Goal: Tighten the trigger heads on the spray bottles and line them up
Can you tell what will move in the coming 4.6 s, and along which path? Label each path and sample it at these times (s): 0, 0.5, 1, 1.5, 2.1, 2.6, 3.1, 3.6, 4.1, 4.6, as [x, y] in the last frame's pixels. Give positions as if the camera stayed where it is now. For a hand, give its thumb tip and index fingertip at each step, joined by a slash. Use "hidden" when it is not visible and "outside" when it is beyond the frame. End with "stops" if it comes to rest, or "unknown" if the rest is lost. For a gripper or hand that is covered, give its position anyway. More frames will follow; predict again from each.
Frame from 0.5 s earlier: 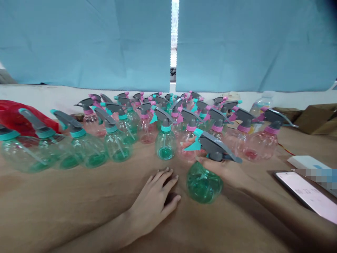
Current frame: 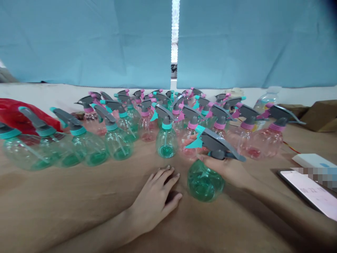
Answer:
right hand: [197, 156]/[197, 152] [196, 156]/[195, 154] [198, 156]/[197, 155] [199, 157]/[203, 161] [201, 158]/[204, 162] [197, 154]/[199, 155] [196, 155]/[197, 157] [196, 156]/[192, 150] [197, 157]/[196, 155] [199, 157]/[198, 160]

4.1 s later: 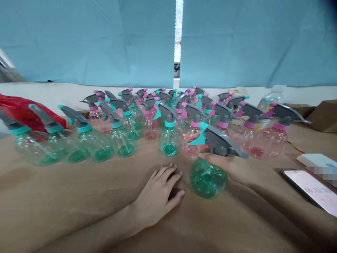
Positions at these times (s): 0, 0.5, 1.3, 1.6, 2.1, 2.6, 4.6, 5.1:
right hand: [199, 153]/[199, 152] [202, 154]/[201, 157] [200, 154]/[202, 157] [200, 154]/[203, 158] [200, 155]/[201, 151] unknown

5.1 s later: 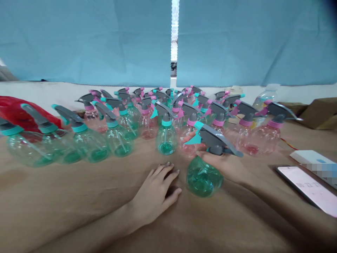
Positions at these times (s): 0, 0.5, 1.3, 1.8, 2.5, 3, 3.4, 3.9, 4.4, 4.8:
green spray bottle with grey and teal trigger: [206, 167] [206, 166] [205, 166] [204, 166] [175, 168] [139, 145] [141, 140] [142, 135] stops
green spray bottle with grey and teal trigger: [166, 136] [166, 136] [166, 136] [166, 136] [166, 136] [166, 136] [166, 136] [166, 136] [163, 137] [165, 149]
left hand: [179, 190]/[180, 172] [179, 190]/[180, 173] [178, 189]/[180, 172] [178, 189]/[179, 172] [152, 199]/[157, 183] [127, 192]/[133, 182] [127, 194]/[134, 183] [127, 194]/[134, 182] [128, 195]/[135, 182] [142, 209]/[147, 188]

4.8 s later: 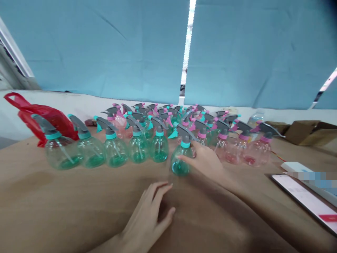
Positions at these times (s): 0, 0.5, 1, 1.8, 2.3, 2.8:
green spray bottle with grey and teal trigger: [183, 155] [224, 202] [242, 193] [223, 169] [222, 168] [220, 168]
left hand: [168, 205]/[172, 186] [227, 235]/[212, 186] [239, 228]/[223, 180] [193, 188]/[190, 173] stops
right hand: [179, 155]/[188, 148] [223, 202]/[220, 177] [238, 174]/[230, 163] [213, 151]/[208, 147] [211, 151]/[206, 146] [211, 152]/[207, 149]

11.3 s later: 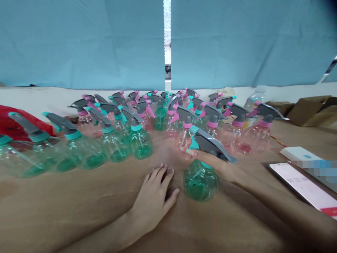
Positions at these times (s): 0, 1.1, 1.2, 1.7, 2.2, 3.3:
green spray bottle with grey and teal trigger: [202, 171] [204, 173] [204, 174] [194, 170] [158, 149] [159, 139]
left hand: [176, 190]/[174, 172] [176, 189]/[174, 172] [176, 189]/[174, 172] [168, 199]/[168, 182] [151, 202]/[154, 187] [151, 200]/[154, 185]
right hand: [191, 154]/[186, 150] [189, 158]/[188, 138] [190, 167]/[189, 144] [195, 181]/[195, 157] [157, 151]/[162, 136] [173, 146]/[169, 137]

